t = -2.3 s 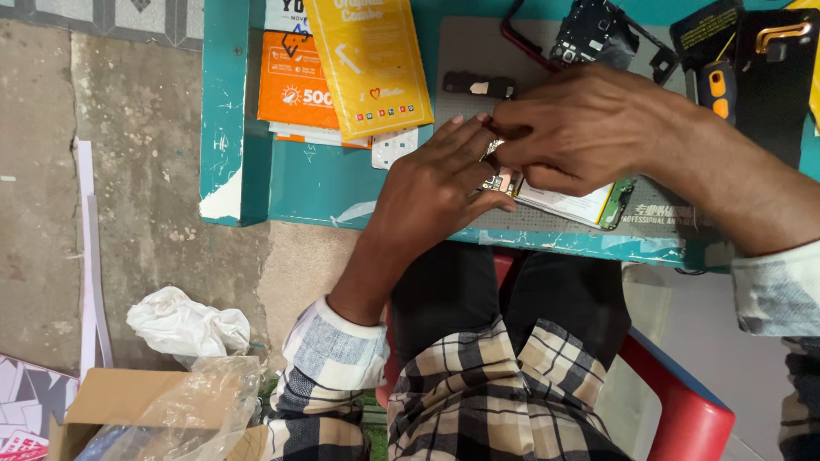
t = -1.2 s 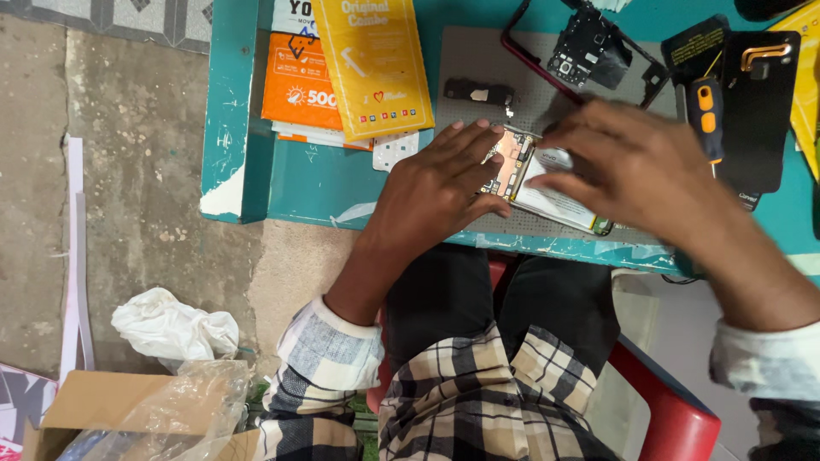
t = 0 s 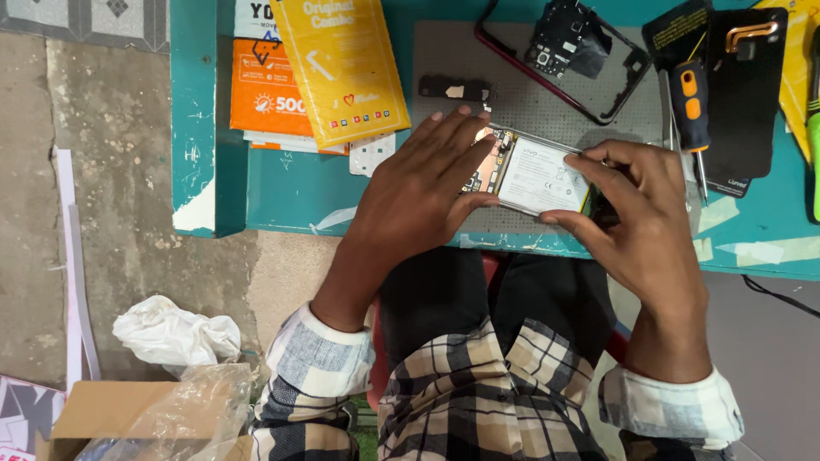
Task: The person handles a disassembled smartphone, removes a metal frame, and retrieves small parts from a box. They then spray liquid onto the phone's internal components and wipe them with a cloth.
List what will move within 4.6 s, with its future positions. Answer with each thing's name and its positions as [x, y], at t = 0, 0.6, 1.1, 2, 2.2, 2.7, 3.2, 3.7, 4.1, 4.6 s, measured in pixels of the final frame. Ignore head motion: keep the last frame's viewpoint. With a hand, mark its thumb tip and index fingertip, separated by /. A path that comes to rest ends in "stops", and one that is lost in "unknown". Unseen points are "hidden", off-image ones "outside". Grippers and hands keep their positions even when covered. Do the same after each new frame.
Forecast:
opened smartphone with exposed battery: [532, 174] [538, 175] [536, 181] [540, 189] [540, 188] [473, 173] [465, 194] stops
orange-and-black screwdriver with tweezers: [693, 123] [693, 123] [693, 123] [693, 123] [693, 123] [693, 123] [689, 126] [739, 139] [793, 176] [799, 177]
left hand: [496, 201]/[490, 138] [500, 213]/[490, 130] [493, 219]/[490, 137] [493, 218]/[499, 143] [495, 203]/[497, 125] [461, 168]/[474, 140] [453, 168]/[480, 156] [453, 168]/[475, 150] [442, 162]/[472, 159] [444, 165]/[476, 165]
right hand: [547, 226]/[573, 162] [559, 242]/[598, 162] [559, 238]/[601, 161] [557, 247]/[576, 168] [559, 235]/[575, 187] [495, 237]/[518, 180] [632, 150]/[699, 121] [708, 155]/[740, 130] [755, 191]/[796, 174] [754, 196]/[816, 170]

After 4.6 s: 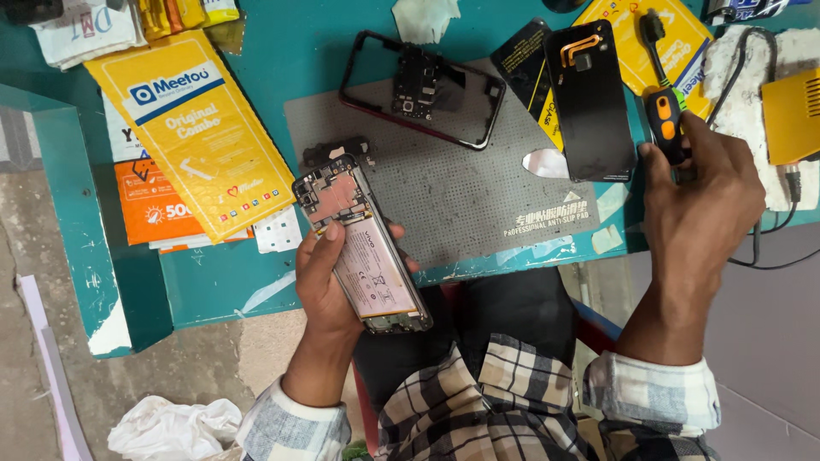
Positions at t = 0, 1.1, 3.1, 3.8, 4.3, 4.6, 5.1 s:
opened smartphone with exposed battery: [363, 246] [360, 253] [338, 265] [386, 249] [438, 215] [448, 203] [421, 201]
orange-and-black screwdriver with tweezers: [668, 137] hidden hidden [631, 165] stops
black display panel with orange flex cable: [591, 102] [577, 90] [278, 41] stops
yellow Meetou padded envelope: [192, 136] [192, 136] [192, 136] [192, 136] [192, 136] [172, 145] [128, 172]
left hand: [331, 227]/[368, 214] [329, 230]/[367, 214] [306, 244]/[346, 224] [367, 235]/[390, 201] [398, 244]/[399, 238] [194, 199]/[139, 208] [104, 212]/[107, 230]
right hand: [649, 160]/[689, 122] [572, 140]/[650, 63] [390, 49]/outside [519, 201]/[520, 171] [487, 224]/[481, 191] [491, 194]/[480, 163] [462, 190]/[460, 164]

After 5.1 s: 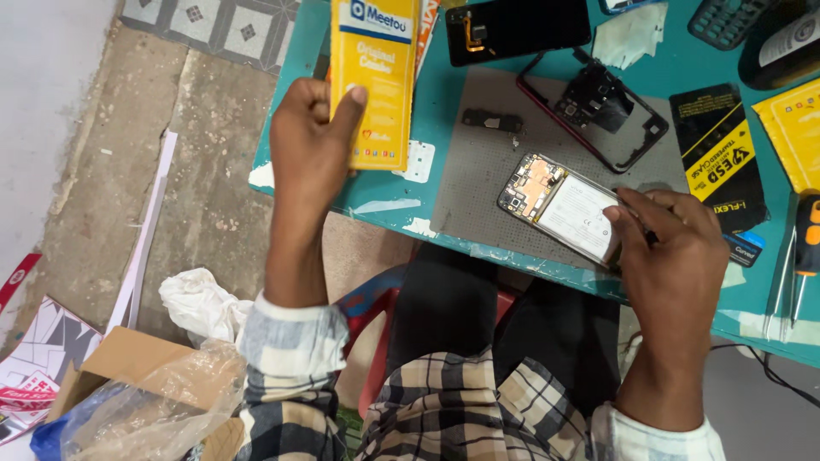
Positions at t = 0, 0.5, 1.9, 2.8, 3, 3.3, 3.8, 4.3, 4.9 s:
opened smartphone with exposed battery: [570, 210] [547, 201] stops
yellow Meetou padded envelope: [373, 74] [466, 237] [457, 278] [461, 283] [470, 281] [473, 283] [470, 286] [478, 307] [471, 292]
small black speaker module: [492, 120] [492, 120] [505, 105] [469, 285] [480, 273] [479, 261] hidden hidden hidden
left hand: [359, 89]/[345, 104] [433, 288]/[416, 262] [422, 365]/[457, 251] [429, 360]/[470, 254] [435, 359]/[473, 250] [436, 358]/[476, 257] [440, 359]/[476, 259] [446, 360]/[475, 257] [437, 358]/[466, 252]
right hand: [613, 217]/[626, 195] [483, 265]/[483, 231] [525, 117]/[538, 95] [498, 273]/[474, 237] [514, 262]/[497, 233] [531, 253]/[496, 229] [503, 287]/[458, 256] [485, 297]/[469, 238] [532, 199]/[534, 155]

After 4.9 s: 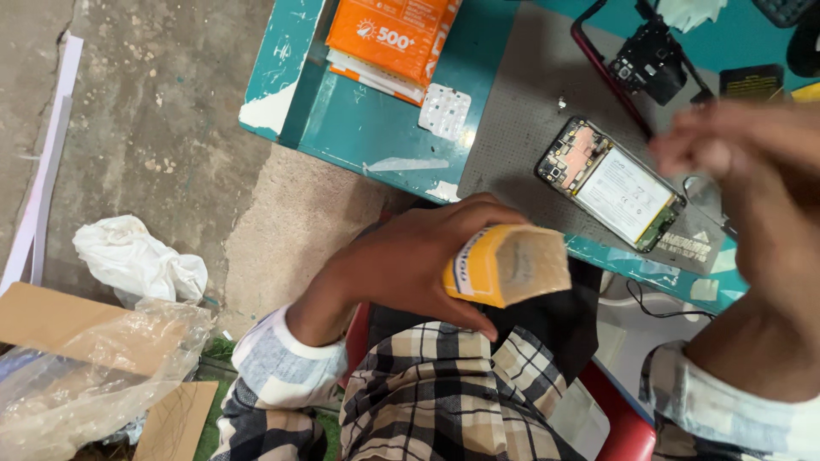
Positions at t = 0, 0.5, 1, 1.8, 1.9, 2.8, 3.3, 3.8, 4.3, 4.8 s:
yellow Meetou padded envelope: [505, 266] [476, 253] [473, 247] [483, 248] [488, 252] [478, 283] [463, 282] [463, 275] [478, 284] [472, 327]
dark red phone frame: [643, 69] [643, 69] [658, 65] [719, 80] [712, 114] [638, 242] [585, 248] [545, 247] [546, 281] [524, 385]
left hand: [489, 342]/[526, 227] [468, 337]/[503, 213] [467, 333]/[495, 208] [472, 335]/[502, 210] [468, 338]/[504, 213] [434, 357]/[528, 270] [436, 344]/[521, 262] [428, 332]/[507, 273] [435, 356]/[515, 270] [419, 391]/[508, 290]
right hand: [643, 176]/[665, 124] [674, 68]/[668, 44] [640, 134]/outside [710, 159]/outside [707, 184]/outside [665, 282]/[614, 363] [612, 290]/[529, 370] [572, 317]/[805, 244] [635, 280]/[701, 240] [595, 406]/[592, 378]

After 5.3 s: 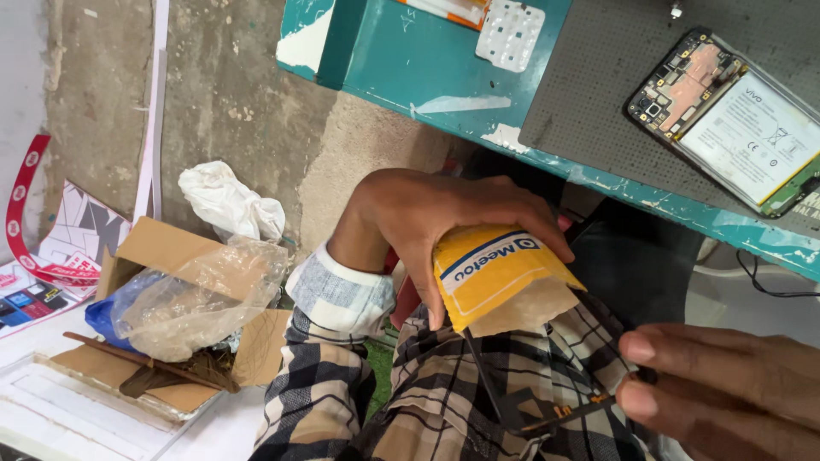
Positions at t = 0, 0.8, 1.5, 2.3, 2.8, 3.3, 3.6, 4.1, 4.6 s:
yellow Meetou padded envelope: [505, 279] [506, 278] [508, 273] [516, 255] [519, 242] [511, 245] stops
dark red phone frame: [551, 359] [585, 354] [550, 286] [533, 263] [542, 252] hidden hidden hidden hidden
black motherboard cover: outside outside outside outside [745, 82] [571, 269] [529, 281] [516, 283] [517, 271]
left hand: [423, 337]/[555, 254] [424, 341]/[555, 256] [439, 330]/[556, 247] [450, 324]/[571, 219] [450, 316]/[562, 211] [449, 317]/[560, 210] [454, 320]/[564, 213] stops
right hand: [647, 415]/[626, 372] [692, 389]/[689, 361] [567, 309]/[633, 266] outside [675, 238]/[704, 191] [633, 289]/[628, 265] [598, 338]/[563, 284] [596, 318]/[554, 266] [595, 311]/[552, 264]

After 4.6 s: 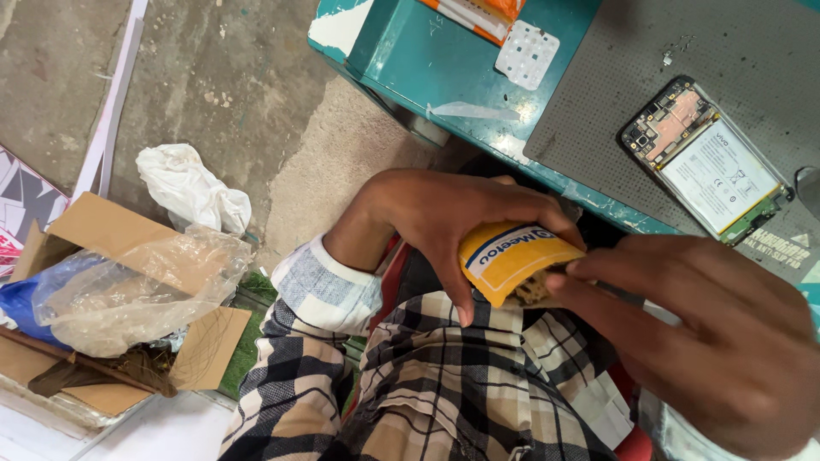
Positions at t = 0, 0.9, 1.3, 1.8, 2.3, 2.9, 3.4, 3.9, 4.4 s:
yellow Meetou padded envelope: [518, 262] [508, 301] [511, 276] [568, 283] [581, 255] [585, 253] [581, 250] [574, 251] [568, 255]
dark red phone frame: hidden hidden hidden [589, 288] [596, 260] [600, 255] [603, 253] hidden hidden
tiny shiny metal part: [666, 60] [666, 60] [666, 60] [666, 60] [666, 60] [691, 48] hidden hidden hidden
left hand: [461, 328]/[566, 241] [472, 341]/[550, 284] [480, 314]/[554, 260] [515, 360]/[621, 255] [539, 333]/[634, 217] [542, 329]/[635, 209] [542, 328]/[627, 204] [542, 332]/[621, 206] [548, 336]/[625, 220]
right hand: [594, 331]/[566, 284] [564, 346]/[545, 313] [568, 312]/[541, 281] [797, 56]/[801, 7] [717, 61]/[719, 19] [731, 56]/[709, 32] [721, 57]/[714, 19] [696, 284]/[675, 263] [635, 272]/[631, 176]

